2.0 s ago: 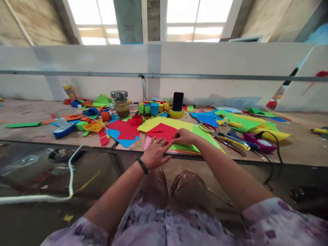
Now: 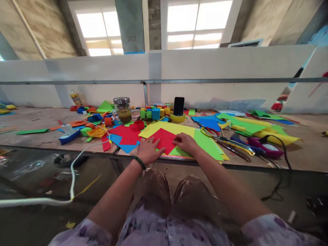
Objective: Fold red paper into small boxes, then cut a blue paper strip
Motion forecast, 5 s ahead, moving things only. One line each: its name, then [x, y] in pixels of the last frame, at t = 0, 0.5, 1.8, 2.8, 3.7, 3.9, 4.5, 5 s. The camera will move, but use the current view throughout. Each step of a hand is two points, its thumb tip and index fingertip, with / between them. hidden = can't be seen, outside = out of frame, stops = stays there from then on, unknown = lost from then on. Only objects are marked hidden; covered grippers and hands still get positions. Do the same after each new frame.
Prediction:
red paper sheet: [164, 140] [167, 142] [166, 141] [169, 146] [180, 147] [178, 150] [176, 150] [178, 141]
left hand: [165, 149]/[160, 140] [168, 151]/[162, 139] [173, 169]/[177, 157] [169, 160]/[173, 157] [169, 142]/[167, 148] [170, 144]/[167, 149] [168, 147]/[168, 144] [162, 140]/[164, 137]
right hand: [173, 142]/[174, 142] [176, 138]/[176, 139] [179, 144]/[180, 141] [175, 169]/[173, 149] [192, 143]/[191, 147] [191, 146]/[190, 147] [190, 148]/[189, 144] [196, 143]/[196, 142]

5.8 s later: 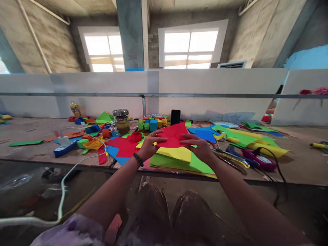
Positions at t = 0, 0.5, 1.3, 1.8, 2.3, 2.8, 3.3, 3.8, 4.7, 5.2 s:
red paper sheet: [173, 136] [174, 150] [174, 144] [174, 145] [174, 150] [172, 154] [174, 162] [173, 163] [177, 169] [163, 170]
left hand: [164, 145]/[166, 140] [167, 149]/[168, 147] [166, 152]/[167, 151] [168, 154]/[166, 152] [164, 156]/[163, 158] [159, 150]/[162, 157] [165, 159]/[166, 164] [165, 159]/[168, 161] [156, 155]/[163, 154] [169, 160]/[166, 150]
right hand: [184, 145]/[180, 143] [183, 151]/[180, 149] [183, 155]/[183, 151] [185, 152]/[185, 150] [185, 155]/[192, 144] [181, 162]/[181, 155] [184, 164]/[182, 156] [182, 167]/[180, 161] [191, 170]/[189, 165] [176, 196]/[170, 185]

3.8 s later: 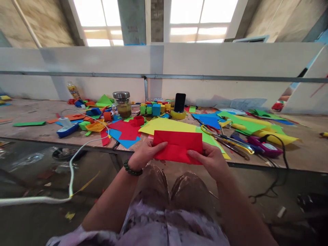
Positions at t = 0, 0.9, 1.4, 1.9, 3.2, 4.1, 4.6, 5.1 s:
red paper sheet: [178, 147] [182, 153] [168, 153] [184, 158] [183, 114] [180, 119] stops
left hand: [170, 143]/[172, 145] [160, 139]/[167, 138] [175, 143]/[172, 134] [187, 165]/[178, 134] [179, 113]/[184, 110] [184, 118]/[179, 119] [183, 117]/[179, 120] [183, 117]/[178, 122]
right hand: [187, 151]/[185, 146] [197, 155]/[194, 149] [179, 177]/[174, 167] [187, 159]/[185, 153] [185, 113]/[184, 111] [183, 116]/[182, 116] stops

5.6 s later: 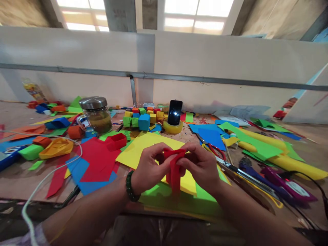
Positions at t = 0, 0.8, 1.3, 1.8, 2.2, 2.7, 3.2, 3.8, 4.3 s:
red paper sheet: [174, 168] [174, 162] [169, 163] [168, 165] [168, 165] [170, 167] [173, 162] [169, 165] [168, 170]
left hand: [180, 157]/[175, 160] [175, 153]/[174, 159] [174, 152]/[173, 157] [176, 152]/[175, 158] [174, 149]/[173, 156] [177, 152]/[174, 157] [171, 151]/[177, 151] [175, 154]/[174, 157] [175, 151]/[166, 163]
right hand: [177, 159]/[181, 155] [178, 158]/[178, 151] [174, 160]/[174, 150] [174, 159]/[175, 148] [174, 157]/[175, 152] [174, 158]/[175, 153] [180, 152]/[181, 152] [176, 157]/[177, 155] [175, 157]/[175, 155]

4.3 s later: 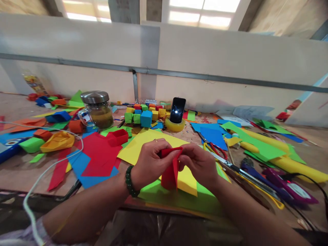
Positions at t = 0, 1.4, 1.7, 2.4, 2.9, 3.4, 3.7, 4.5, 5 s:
red paper sheet: [171, 167] [173, 167] [173, 170] [177, 170] [172, 166] [174, 166] [175, 166] [180, 161] [178, 160]
left hand: [179, 149]/[169, 160] [181, 151]/[176, 156] [182, 153]/[172, 158] [188, 159]/[177, 153] [182, 153]/[174, 156] [180, 156]/[178, 157] [183, 158]/[181, 156] [173, 151]/[176, 149] [174, 171]/[176, 157]
right hand: [179, 155]/[178, 153] [179, 156]/[181, 154] [179, 158]/[181, 155] [185, 152]/[185, 156] [183, 154]/[184, 154] [184, 156]/[184, 155] [186, 155]/[185, 156] [180, 139]/[182, 144] [178, 143]/[178, 146]

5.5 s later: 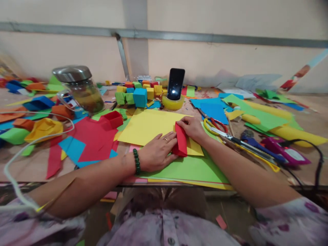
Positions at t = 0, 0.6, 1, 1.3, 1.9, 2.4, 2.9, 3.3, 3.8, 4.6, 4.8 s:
left hand: [179, 156]/[181, 141] [184, 168]/[183, 137] [187, 173]/[180, 141] [188, 175]/[181, 141] [192, 173]/[182, 144] [191, 188]/[184, 151] [190, 188]/[184, 160] [195, 205]/[184, 167] [194, 189]/[188, 160] [187, 191]/[187, 158] [189, 192]/[187, 160]

